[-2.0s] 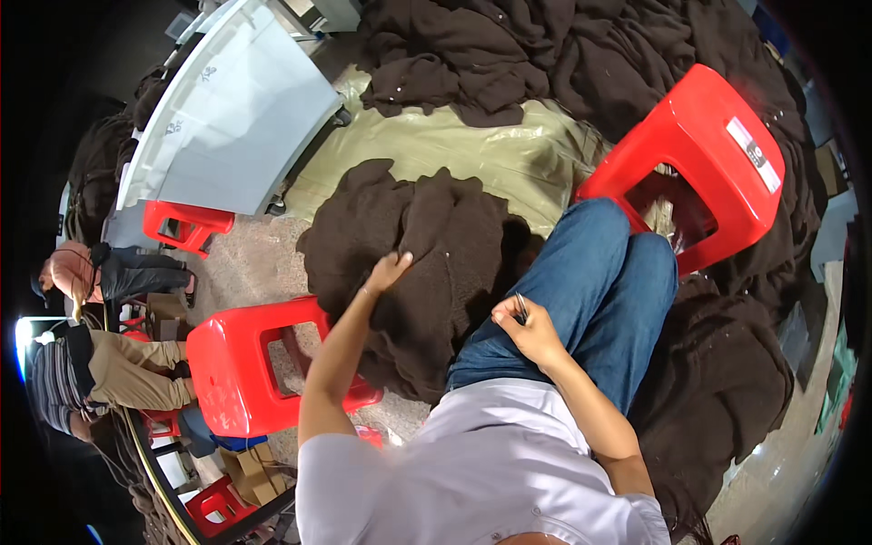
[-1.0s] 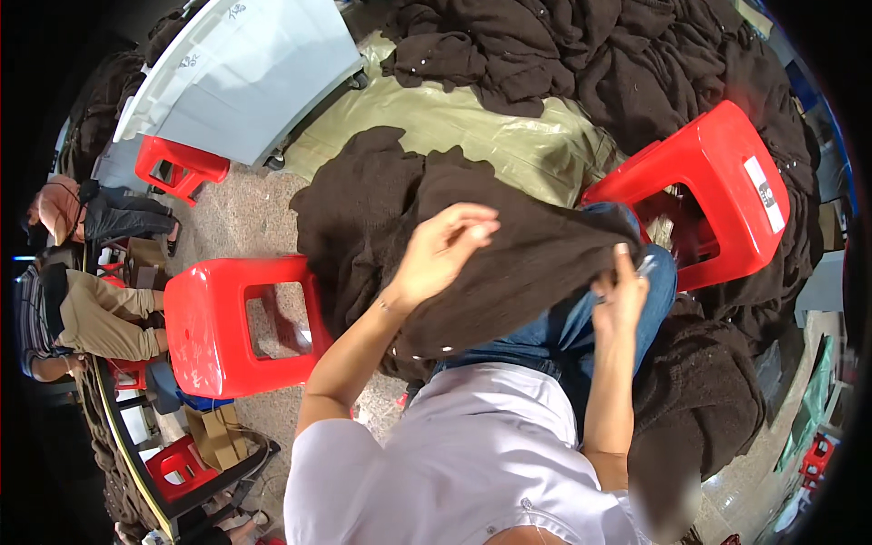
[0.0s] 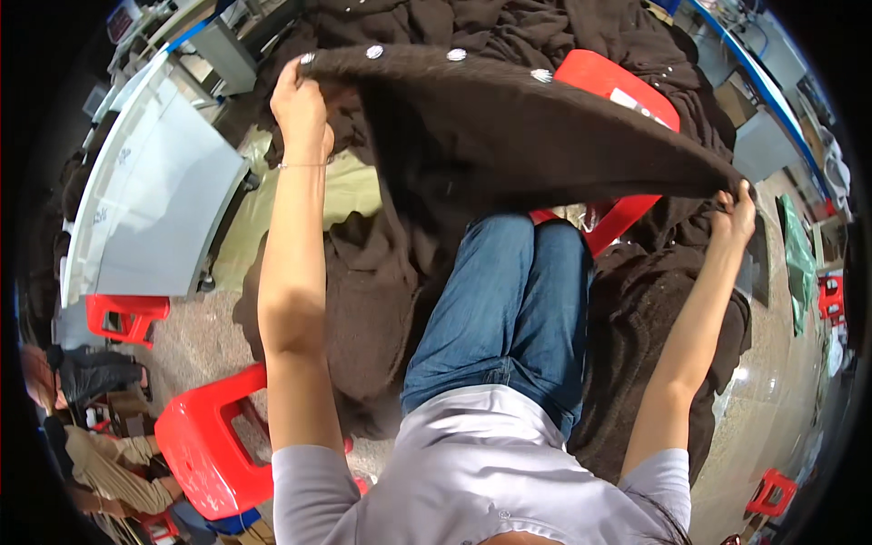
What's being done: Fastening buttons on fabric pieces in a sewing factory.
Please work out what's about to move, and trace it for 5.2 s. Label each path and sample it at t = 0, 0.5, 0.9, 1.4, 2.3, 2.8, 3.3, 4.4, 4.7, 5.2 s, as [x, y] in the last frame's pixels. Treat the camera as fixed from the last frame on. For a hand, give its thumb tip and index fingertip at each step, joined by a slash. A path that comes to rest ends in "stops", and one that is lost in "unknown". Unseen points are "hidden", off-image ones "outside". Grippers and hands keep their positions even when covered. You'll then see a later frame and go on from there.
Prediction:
small metal thread snips: [722, 204] [679, 368] [634, 360] [588, 347] [467, 309] [454, 304] [450, 307] stops
brown knit cardigan with buttons: [497, 143] [536, 269] [524, 269] stops
left hand: [316, 81]/[324, 60] [429, 287]/[433, 277] [428, 300]/[434, 299] [432, 299]/[433, 296] [436, 305]/[433, 295] [437, 302]/[439, 300] stops
right hand: [743, 181]/[739, 183] [676, 350]/[675, 359] [622, 349]/[624, 351] [621, 364]/[610, 372] [472, 298]/[459, 316] [464, 301]/[456, 322] [454, 302]/[454, 328] [449, 307]/[450, 330] [452, 303]/[450, 330] [454, 301]/[451, 328]

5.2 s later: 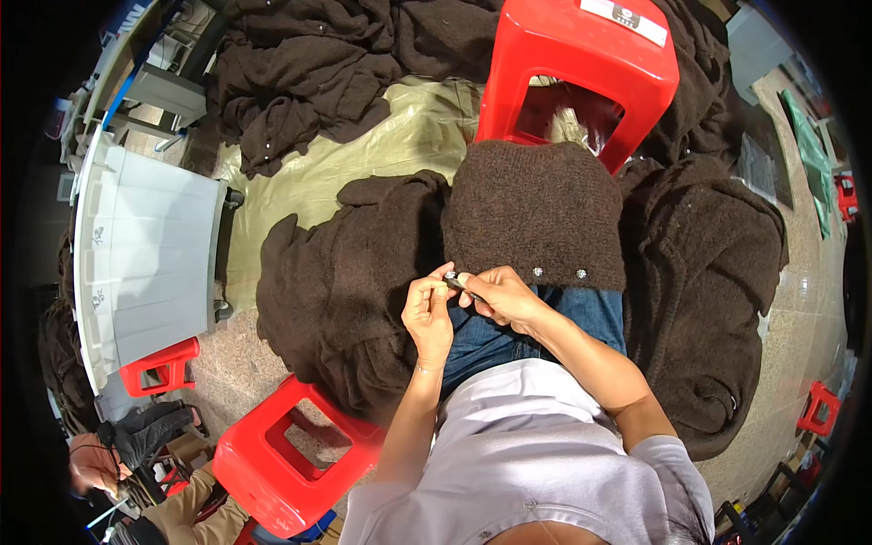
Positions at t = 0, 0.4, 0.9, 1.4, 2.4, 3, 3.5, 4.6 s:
small metal thread snips: [458, 285] [465, 288] [559, 280] [557, 278] [498, 292] [501, 290] [600, 284] [534, 291]
left hand: [442, 283]/[444, 280] [430, 283]/[430, 280] [488, 290]/[475, 276] [495, 288]/[480, 273] [477, 282]/[478, 281] [470, 283]/[471, 282] [538, 291]/[523, 285] [520, 292]/[522, 290]
right hand: [461, 274]/[466, 304] [470, 275]/[475, 307] [573, 260]/[551, 286] [565, 261]/[546, 287] [504, 278]/[500, 311] [510, 279]/[508, 312] [615, 269]/[588, 289] [543, 285]/[537, 318]

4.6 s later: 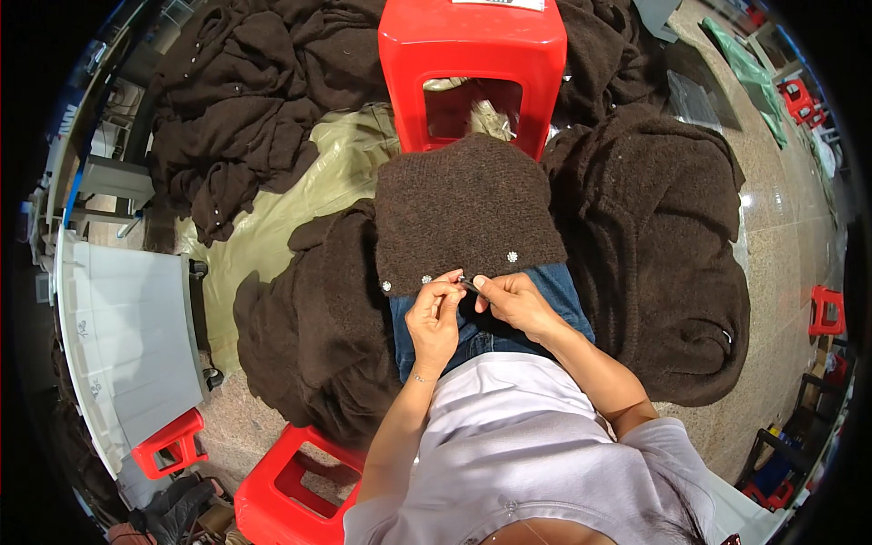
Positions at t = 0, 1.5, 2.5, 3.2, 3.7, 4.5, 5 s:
small metal thread snips: [470, 286] [514, 270] [513, 259] [807, 221] [764, 351] [716, 423] [611, 356]
brown knit cardigan with buttons: [466, 210] [511, 202] [422, 210] [319, 163] [707, 114] [768, 271] [502, 291]
left hand: [458, 291]/[459, 289] [495, 271]/[493, 270] [374, 269]/[362, 231] [375, 225]/[369, 206] unknown
right hand: [477, 279]/[482, 312] [528, 261]/[522, 295] [504, 263]/[505, 269] [736, 194]/[751, 177] unknown

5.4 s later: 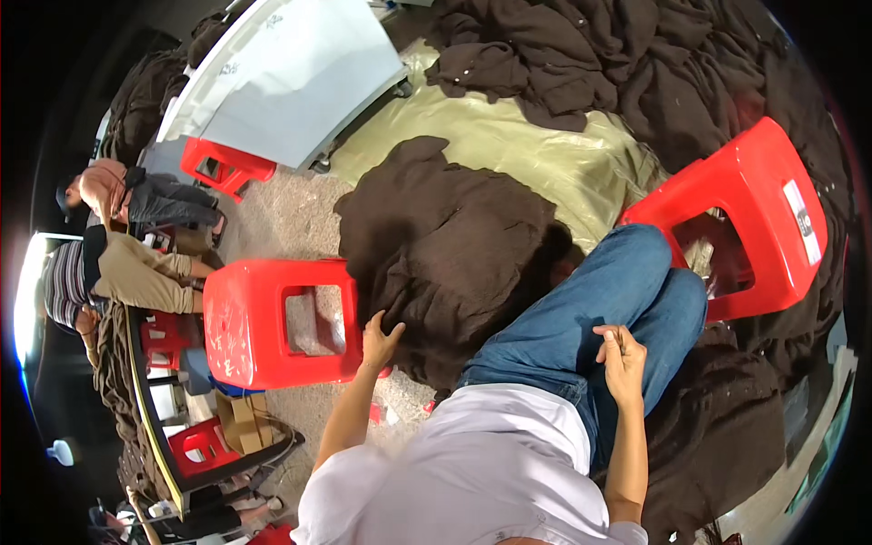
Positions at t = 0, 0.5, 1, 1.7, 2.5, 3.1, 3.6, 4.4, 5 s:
small metal thread snips: [614, 339] [619, 342] [619, 343] [698, 412] hidden hidden hidden [840, 370] [684, 439]
brown knit cardigan with buttons: [450, 266] [446, 256] [453, 245] [487, 252] [624, 345] [678, 83] [640, 312] [715, 227] [637, 304]
left hand: [402, 323]/[386, 310] [372, 239]/[371, 247] [388, 221]/[382, 231] [562, 368]/[565, 362] [575, 236]/[599, 233] outside [571, 372]/[572, 367] [594, 28]/[600, 26] [534, 289]/[531, 305]
right hand: [609, 333]/[600, 334] [611, 329]/[594, 343] [614, 330]/[600, 345] [561, 392]/[556, 381] [781, 494]/[782, 490] unknown

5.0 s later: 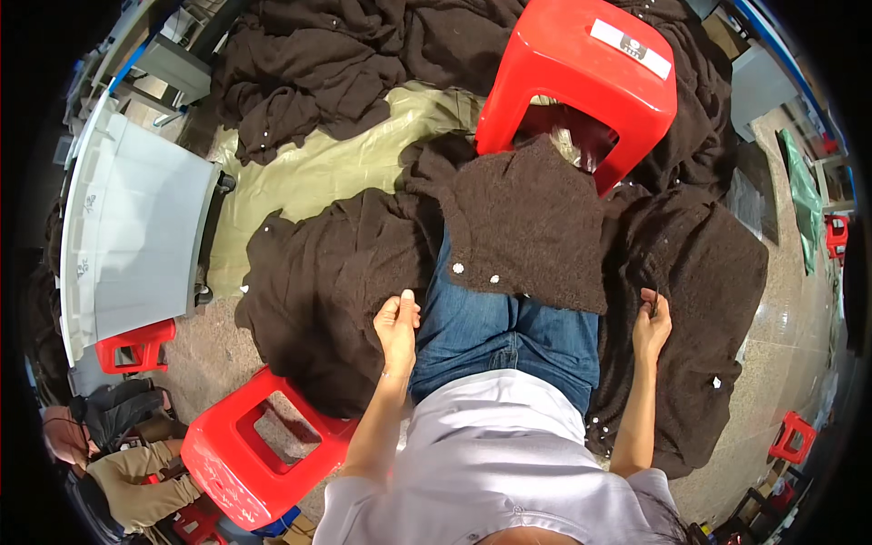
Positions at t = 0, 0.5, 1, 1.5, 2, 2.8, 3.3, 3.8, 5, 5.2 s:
small metal thread snips: [651, 308] [593, 304] [501, 297] [467, 292] [465, 291] [561, 299] [521, 303] [490, 301] [547, 284] [518, 287]
left hand: [411, 293]/[419, 308] [465, 287]/[444, 260] [444, 282]/[446, 283] [448, 288]/[449, 285] [448, 290]/[450, 288] [486, 297]/[477, 288] [475, 296]/[477, 293] [476, 301]/[477, 298] [360, 240]/[360, 238] [407, 247]/[407, 246]
right hand: [649, 304]/[646, 290] [541, 318]/[532, 309] [516, 286]/[486, 306] [477, 290]/[471, 321] [474, 289]/[473, 314] [578, 290]/[548, 309] [532, 298]/[514, 327] [502, 301]/[496, 328] [522, 293]/[526, 295] [510, 297]/[515, 296]

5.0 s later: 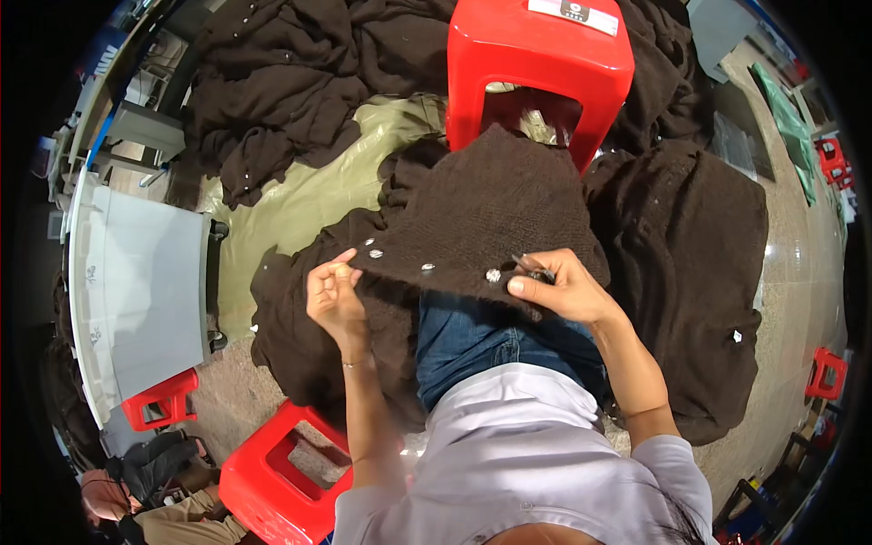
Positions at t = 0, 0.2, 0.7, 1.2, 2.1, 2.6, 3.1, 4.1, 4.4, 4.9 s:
small metal thread snips: [534, 270] [509, 278] [510, 277] [511, 284] [462, 296] [478, 283] [513, 292] [535, 272] [498, 294] [499, 294]
brown knit cardigan with buttons: [493, 218] [496, 214] [499, 216] [501, 219] [503, 218] [504, 214] [509, 214] stops
left hand: [344, 261]/[344, 259] [394, 258]/[394, 257] [438, 289]/[435, 281] [450, 294]/[438, 293] [448, 298]/[450, 296] [430, 292]/[433, 288] [464, 296]/[463, 290] [485, 284]/[486, 285] [486, 289]/[485, 286] [487, 293]/[487, 289]
right hand: [510, 284]/[516, 285] [503, 290]/[508, 288] [507, 289]/[507, 282] [514, 302]/[506, 284] [471, 298]/[477, 318] [491, 287]/[490, 305] [513, 295]/[515, 279] [539, 271]/[524, 278] [509, 293]/[509, 322] [510, 291]/[510, 321]

